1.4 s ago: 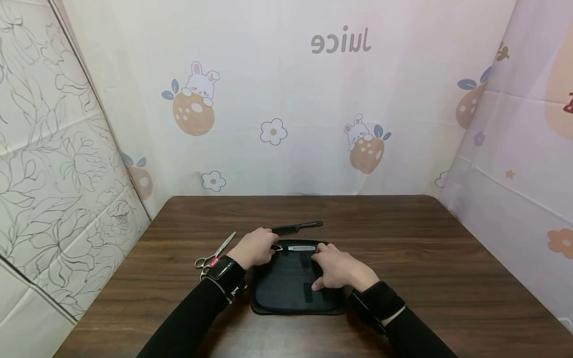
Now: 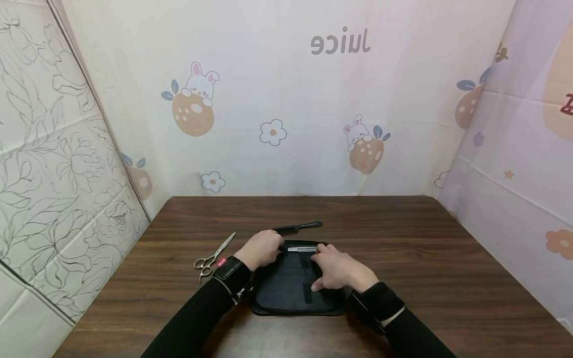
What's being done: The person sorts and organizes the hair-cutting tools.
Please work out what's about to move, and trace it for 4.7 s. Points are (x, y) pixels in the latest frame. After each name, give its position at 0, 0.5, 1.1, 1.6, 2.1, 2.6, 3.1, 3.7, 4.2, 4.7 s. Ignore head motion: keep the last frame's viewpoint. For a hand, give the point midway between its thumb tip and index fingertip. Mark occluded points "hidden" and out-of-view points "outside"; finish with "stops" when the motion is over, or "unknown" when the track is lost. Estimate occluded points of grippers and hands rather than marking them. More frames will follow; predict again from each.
left hand: (288, 253) (289, 253) (290, 254) (290, 253) (287, 252) (279, 251) (262, 242) (245, 241) (228, 264) (222, 271)

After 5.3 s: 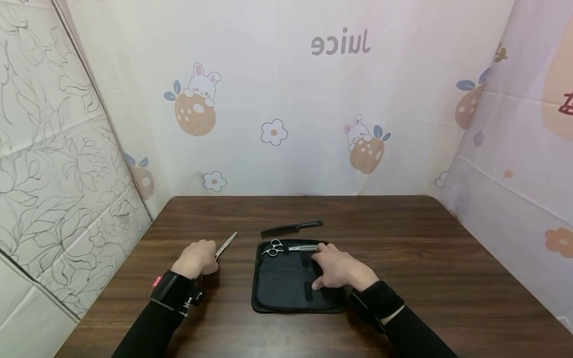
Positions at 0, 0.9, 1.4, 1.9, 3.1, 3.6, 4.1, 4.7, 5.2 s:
silver straight-blade hair scissors: (217, 256) (219, 257) (227, 251) (241, 244) (272, 236) (283, 236) (289, 236) (294, 239) (297, 239)
left hand: (218, 265) (224, 268) (230, 263) (243, 257) (276, 251) (288, 251) (294, 251) (299, 252) (302, 254)
right hand: (322, 276) (322, 276) (321, 276) (321, 277) (322, 276) (321, 276) (321, 274) (320, 269) (317, 256)

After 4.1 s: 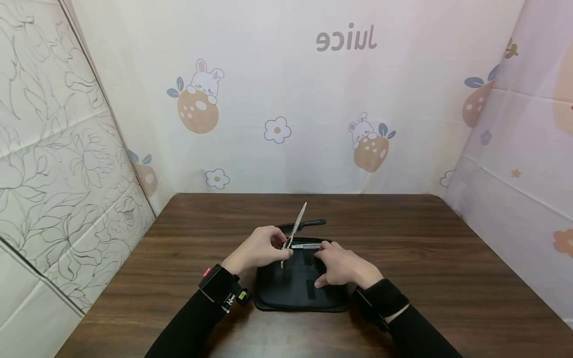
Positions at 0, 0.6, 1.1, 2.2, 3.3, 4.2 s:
silver straight-blade hair scissors: (292, 236) (297, 238) (301, 239) (307, 238) (312, 238) (314, 235)
left hand: (297, 250) (302, 252) (305, 253) (312, 255) (320, 256) (311, 247)
right hand: (324, 273) (323, 269) (320, 255) (317, 235) (321, 230) (322, 226)

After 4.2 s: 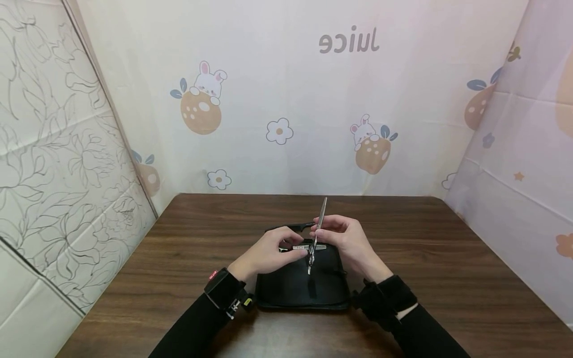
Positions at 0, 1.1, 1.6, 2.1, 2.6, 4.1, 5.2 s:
left hand: (313, 248) (297, 268) (296, 272) stops

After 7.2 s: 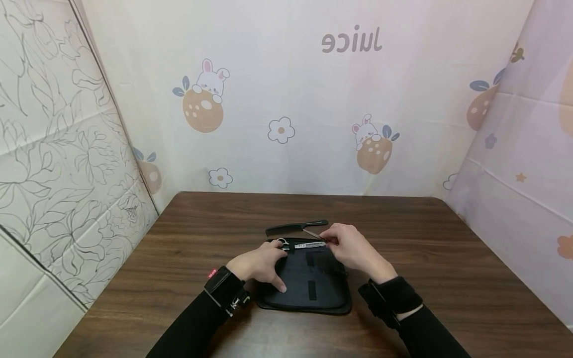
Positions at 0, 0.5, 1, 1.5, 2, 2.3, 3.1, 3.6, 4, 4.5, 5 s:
silver straight-blade hair scissors: (328, 242) (329, 245) (332, 247) (336, 249) (341, 250) (342, 252) (343, 253) (344, 254) stops
right hand: (333, 242) (337, 247) (339, 249) (345, 251) (350, 252) (352, 252) (354, 254) (354, 257) stops

